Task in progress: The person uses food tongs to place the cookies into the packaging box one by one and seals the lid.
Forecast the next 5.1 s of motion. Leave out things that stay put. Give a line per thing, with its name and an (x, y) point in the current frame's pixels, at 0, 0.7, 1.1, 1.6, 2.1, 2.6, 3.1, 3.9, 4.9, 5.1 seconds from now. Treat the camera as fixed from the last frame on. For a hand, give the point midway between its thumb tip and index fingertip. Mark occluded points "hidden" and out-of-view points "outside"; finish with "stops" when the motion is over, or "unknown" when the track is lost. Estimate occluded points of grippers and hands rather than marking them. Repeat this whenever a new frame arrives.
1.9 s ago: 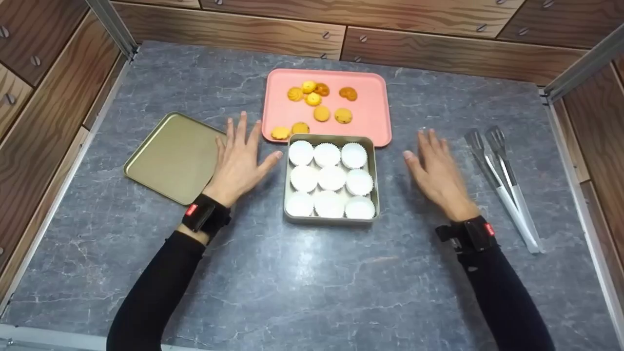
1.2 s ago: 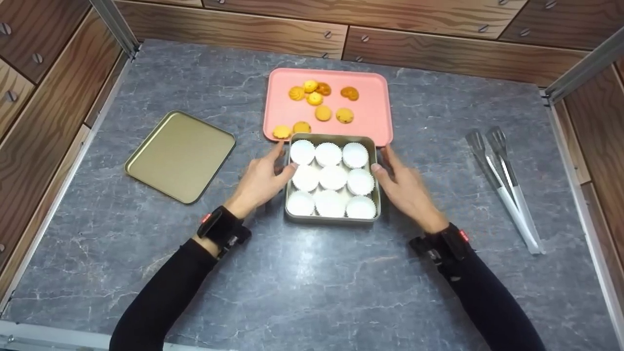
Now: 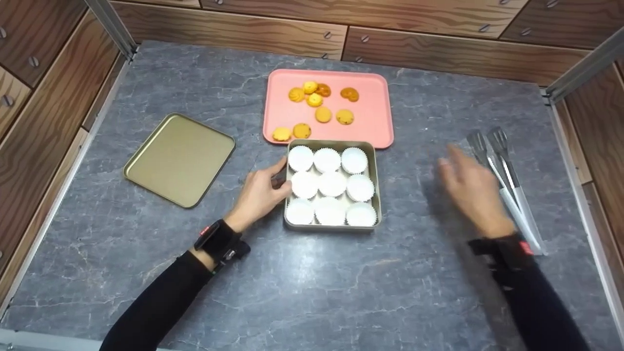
metal food tongs: (507, 185) (510, 186) (510, 186) (499, 167) (437, 153) (400, 140) (395, 138) (400, 139) (375, 164) (369, 167)
round chocolate chip cookie: (344, 117) (344, 117) (344, 117) (344, 117) (344, 117) (344, 117) (344, 117) (352, 111) (310, 144) (303, 151)
right hand: (450, 160) (504, 185) (503, 193) (497, 167) (433, 153) (399, 144) (393, 146) (396, 140) (370, 171) (364, 174)

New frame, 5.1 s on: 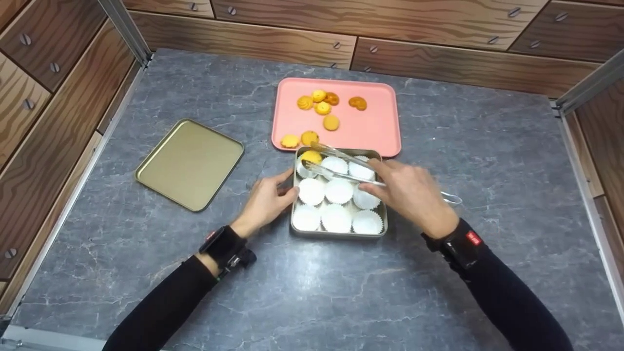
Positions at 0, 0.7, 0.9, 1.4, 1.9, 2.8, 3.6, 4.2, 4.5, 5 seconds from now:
metal food tongs: (376, 175) (370, 177) (377, 175) (408, 138) (404, 128) (403, 128) (413, 142) (412, 172) (408, 182) (399, 184)
brown pretzel-shaped cookie: (358, 102) (358, 102) (358, 102) (358, 102) (358, 102) (360, 101) (361, 108) (349, 136) (343, 155) (338, 162)
right hand: (371, 183) (366, 185) (374, 176) (406, 141) (403, 134) (402, 136) (411, 145) (412, 176) (407, 188) (399, 189)

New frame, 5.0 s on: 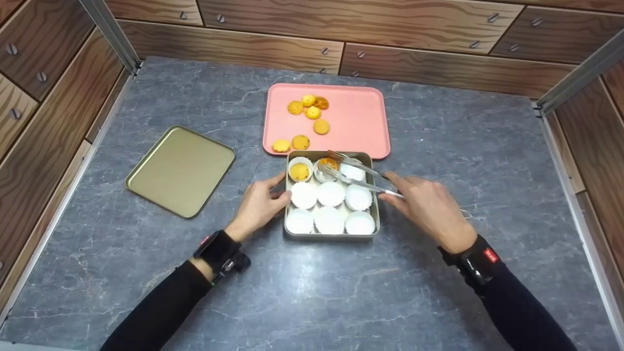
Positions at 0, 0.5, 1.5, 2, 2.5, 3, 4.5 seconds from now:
metal food tongs: (389, 185) (387, 186) (380, 144) (372, 139) (372, 138) (378, 140) (417, 172)
plain round golden cookie: (321, 127) (321, 127) (321, 127) (321, 127) (321, 125) (331, 122) (352, 153)
right hand: (389, 190) (386, 191) (383, 152) (375, 150) (376, 150) (382, 152) (423, 187)

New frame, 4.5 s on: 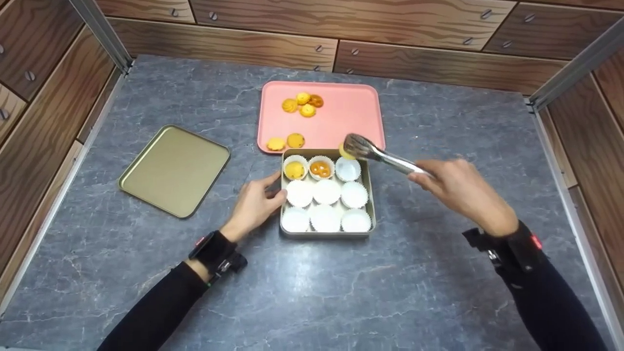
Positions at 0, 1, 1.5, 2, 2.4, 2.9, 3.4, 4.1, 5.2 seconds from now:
metal food tongs: (411, 169) (406, 179) (410, 174) (397, 139) (376, 122) (358, 109) (350, 108) (344, 103) (368, 135)
plain round golden cookie: (347, 151) (344, 170) stops
yellow swirl cookie: (303, 98) (303, 98) (303, 98) (303, 98) (303, 98) (303, 98) (303, 98) (305, 94) (311, 109)
right hand: (418, 184) (412, 194) (413, 184) (401, 144) (379, 129) (363, 123) (355, 121) (350, 116) (371, 146)

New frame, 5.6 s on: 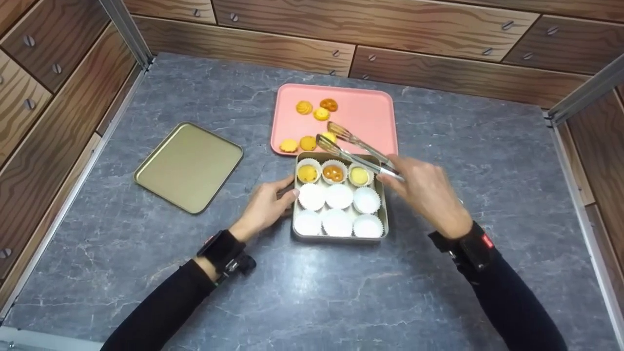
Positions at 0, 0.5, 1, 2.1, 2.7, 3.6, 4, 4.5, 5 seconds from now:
metal food tongs: (388, 169) (388, 194) (386, 206) (379, 206) (387, 192) (378, 135) (373, 130) (370, 131) (367, 131)
yellow swirl cookie: (329, 138) (325, 167) (321, 183) (314, 192) stops
right hand: (389, 176) (391, 199) (390, 214) (381, 214) (394, 197) (385, 151) (381, 148) (376, 148) (373, 146)

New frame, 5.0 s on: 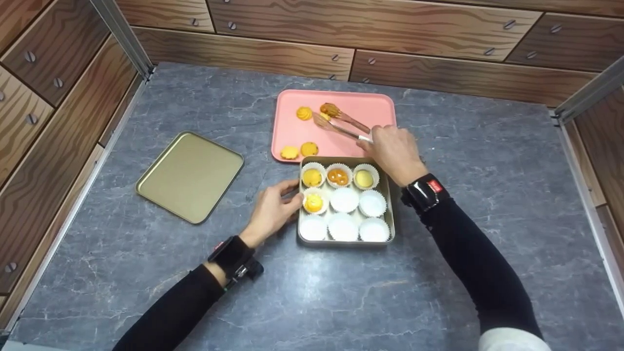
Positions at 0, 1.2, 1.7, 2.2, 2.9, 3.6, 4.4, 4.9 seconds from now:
metal food tongs: (369, 136) (393, 158) (404, 177) (411, 191) (417, 208) (417, 212) (414, 190) (408, 152)
yellow swirl cookie: (324, 118) (338, 129) (342, 146) (345, 159) (343, 186) (344, 197) stops
right hand: (375, 151) (396, 168) (409, 188) (417, 201) (421, 218) (421, 221) (416, 196) (410, 159)

